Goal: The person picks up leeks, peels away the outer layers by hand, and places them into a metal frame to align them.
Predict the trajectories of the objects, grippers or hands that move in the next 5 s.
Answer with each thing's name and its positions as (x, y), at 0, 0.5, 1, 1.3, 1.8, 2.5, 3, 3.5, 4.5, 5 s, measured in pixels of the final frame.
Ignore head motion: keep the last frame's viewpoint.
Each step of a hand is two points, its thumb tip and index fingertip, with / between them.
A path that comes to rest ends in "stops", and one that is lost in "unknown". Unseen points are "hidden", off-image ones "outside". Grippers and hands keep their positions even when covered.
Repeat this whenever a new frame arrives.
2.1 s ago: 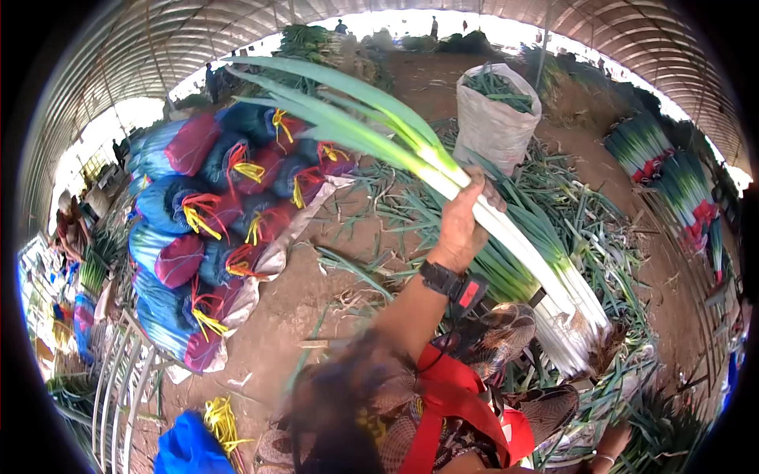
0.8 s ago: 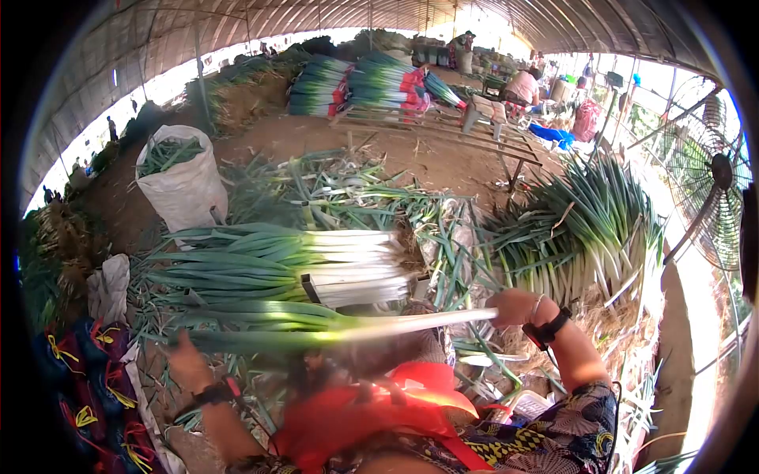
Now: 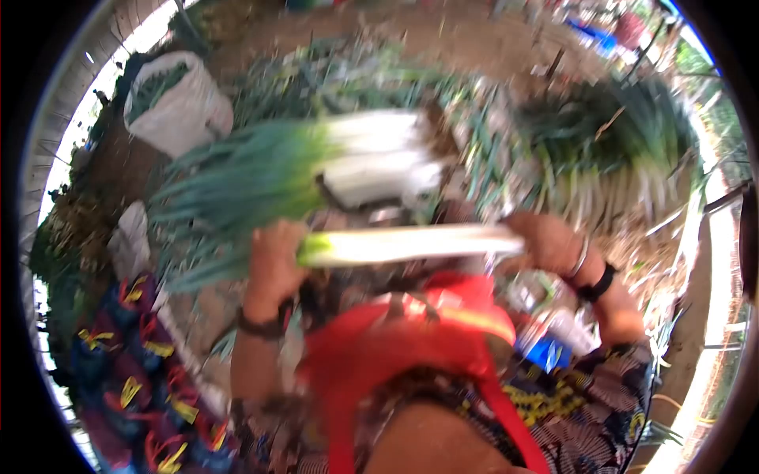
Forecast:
small bunch of leeks: (311, 249) (228, 196) (309, 162) hidden hidden hidden hidden hidden hidden hidden
pair of leeks: hidden hidden hidden hidden hidden (567, 153) (546, 141) (468, 112) (286, 137) (323, 129)
left hand: (307, 257)/(303, 235) (212, 207)/(212, 183) (310, 162)/(312, 155) (306, 167)/(305, 162) (305, 157)/(305, 153) (306, 156)/(303, 154) (427, 121)/(427, 120) (484, 106)/(496, 106) (286, 136)/(292, 151) (315, 154)/(319, 144)
right hand: (502, 270)/(503, 228) (381, 172)/(371, 151) (408, 147)/(411, 144) (413, 150)/(416, 152) (521, 158)/(521, 158) (537, 203)/(541, 207) (532, 199)/(532, 198) (515, 250)/(521, 221) (402, 131)/(393, 111) (420, 145)/(420, 141)

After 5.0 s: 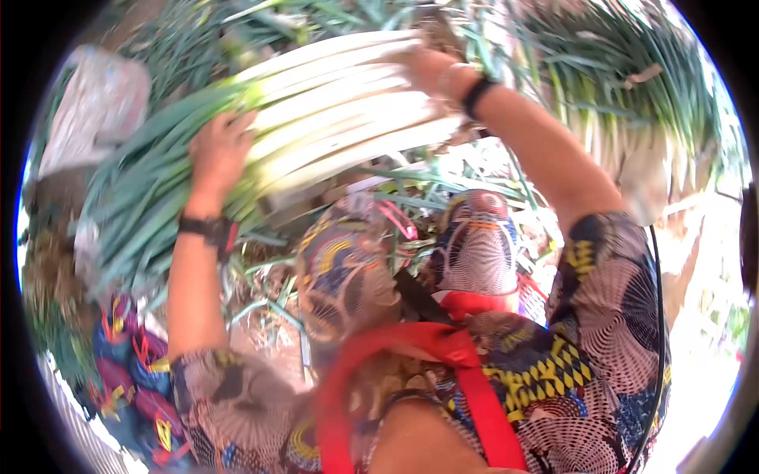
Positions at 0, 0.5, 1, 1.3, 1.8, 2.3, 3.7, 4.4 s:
small bunch of leeks: hidden hidden (594, 119) (590, 117) (581, 126) (572, 159) (247, 182) (266, 163)
left hand: (247, 134)/(250, 115) (222, 120)/(226, 114) (226, 115)/(224, 113) (218, 120)/(217, 119) (469, 74)/(463, 59) (587, 172)/(574, 171) (251, 209)/(250, 187) (264, 205)/(256, 181)
right hand: (411, 80)/(410, 72) (546, 74)/(543, 67) (593, 163)/(597, 163) (567, 174)/(578, 181) (562, 220)/(552, 216) (562, 347)/(562, 330) (441, 114)/(422, 97) (440, 125)/(426, 95)

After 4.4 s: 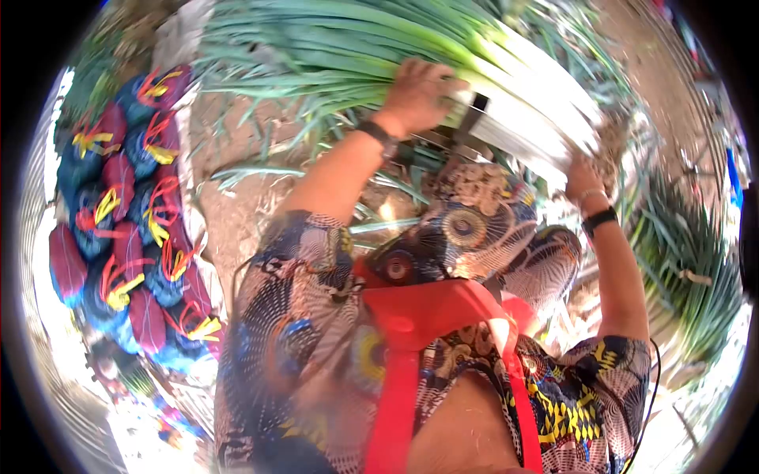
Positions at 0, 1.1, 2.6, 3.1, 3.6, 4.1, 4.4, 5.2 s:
small bunch of leeks: hidden hidden hidden hidden (681, 287) (668, 293) (677, 332) (628, 380)
left hand: (449, 104)/(465, 86) (332, 30)/(324, 46) (649, 207)/(645, 206) (646, 235)/(640, 235) (643, 226)/(638, 228) (646, 215)/(640, 213) (639, 227)/(634, 222) (619, 369)/(638, 374)
right hand: (572, 179)/(579, 155) (568, 190)/(584, 153) (619, 194)/(629, 178) (597, 307)/(601, 314) (592, 303)/(590, 311) (559, 292)/(558, 290) (605, 329)/(600, 325) outside

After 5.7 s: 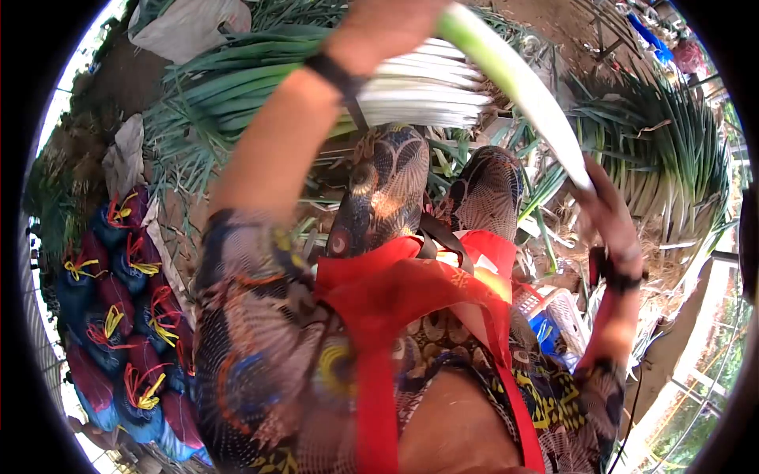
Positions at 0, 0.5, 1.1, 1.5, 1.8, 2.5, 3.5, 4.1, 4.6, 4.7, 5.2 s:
small bunch of leeks: (457, 24) (336, 62) hidden hidden hidden hidden hidden hidden hidden hidden hidden
pair of slender leeks: hidden hidden hidden hidden hidden hidden (549, 204) (528, 216) (582, 162) (570, 167) (546, 168)
left hand: outside (342, 76)/(339, 62) (342, 74)/(338, 68) (343, 66)/(336, 54) (303, 68)/(296, 64) (320, 128)/(301, 130) (236, 100)/(228, 92) (522, 86)/(514, 72) (520, 83)/(518, 78) (513, 79)/(512, 74) (516, 78)/(513, 73)
right hand: (578, 187)/(576, 159) (452, 95)/(454, 71) (445, 81)/(455, 66) (443, 78)/(453, 62) (444, 80)/(454, 64) (447, 89)/(449, 70) (537, 96)/(531, 88) (507, 235)/(506, 243) (565, 177)/(568, 182) (554, 186)/(555, 192) (535, 194)/(534, 194)

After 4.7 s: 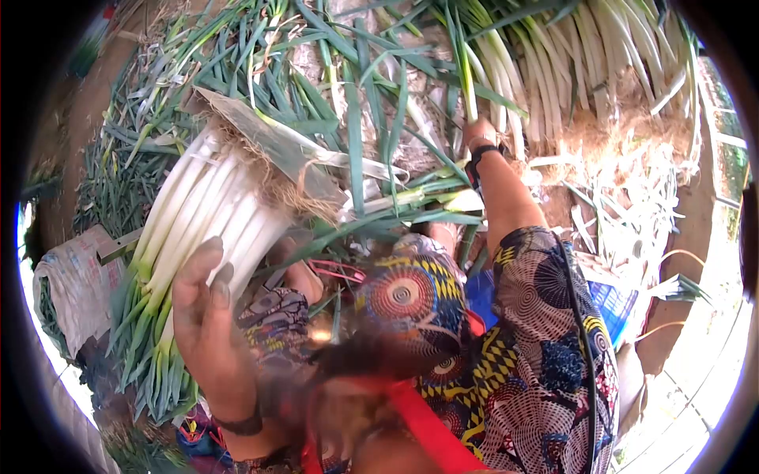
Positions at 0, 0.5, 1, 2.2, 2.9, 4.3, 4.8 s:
pair of slender leeks: (467, 83) (435, 131) (483, 216) outside outside outside outside
left hand: (214, 290)/(210, 252) (209, 315)/(202, 282) (275, 277)/(272, 260) outside/(183, 464) outside (287, 437)/(273, 437) (291, 448)/(276, 453)
right hand: (466, 123)/(473, 126) (446, 182)/(447, 177) (486, 275)/(472, 253) (260, 421)/(243, 397) (317, 458)/(282, 453) (336, 437)/(285, 434) (324, 447)/(299, 442)

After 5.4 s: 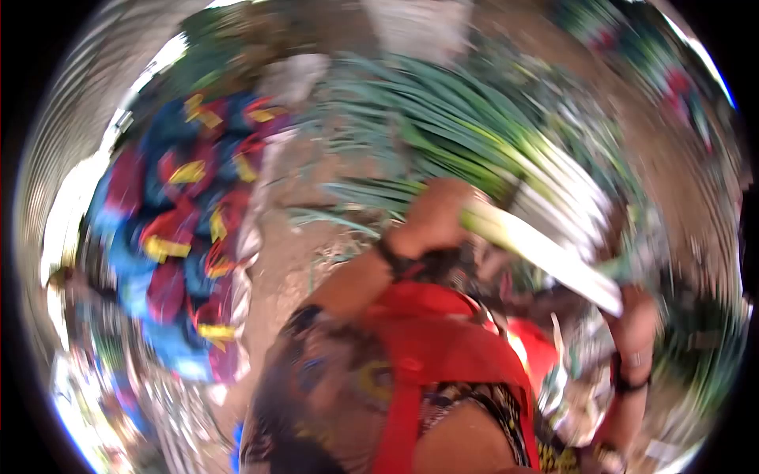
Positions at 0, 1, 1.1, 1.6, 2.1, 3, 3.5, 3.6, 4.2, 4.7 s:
pair of slender leeks: (474, 216) (522, 148) (521, 150) hidden hidden hidden hidden hidden hidden hidden
pair of leeks with roots: hidden hidden hidden hidden (651, 337) (637, 343) (645, 342) (645, 342) (633, 255) (571, 146)
left hand: (470, 228)/(474, 205) (526, 157)/(528, 147) (525, 154)/(525, 148) (516, 149)/(516, 143) (516, 147)/(516, 140) (524, 148)/(520, 143) (577, 162)/(577, 157) (609, 196)/(608, 192) (657, 238)/(655, 248) (589, 120)/(588, 138)
right hand: (604, 310)/(616, 295) (587, 223)/(584, 212) (588, 225)/(583, 214) (594, 205)/(593, 205) (620, 361)/(616, 372) (571, 371)/(567, 375) (617, 356)/(611, 353) (613, 364)/(610, 355) (612, 364)/(602, 352) (604, 410)/(607, 416)

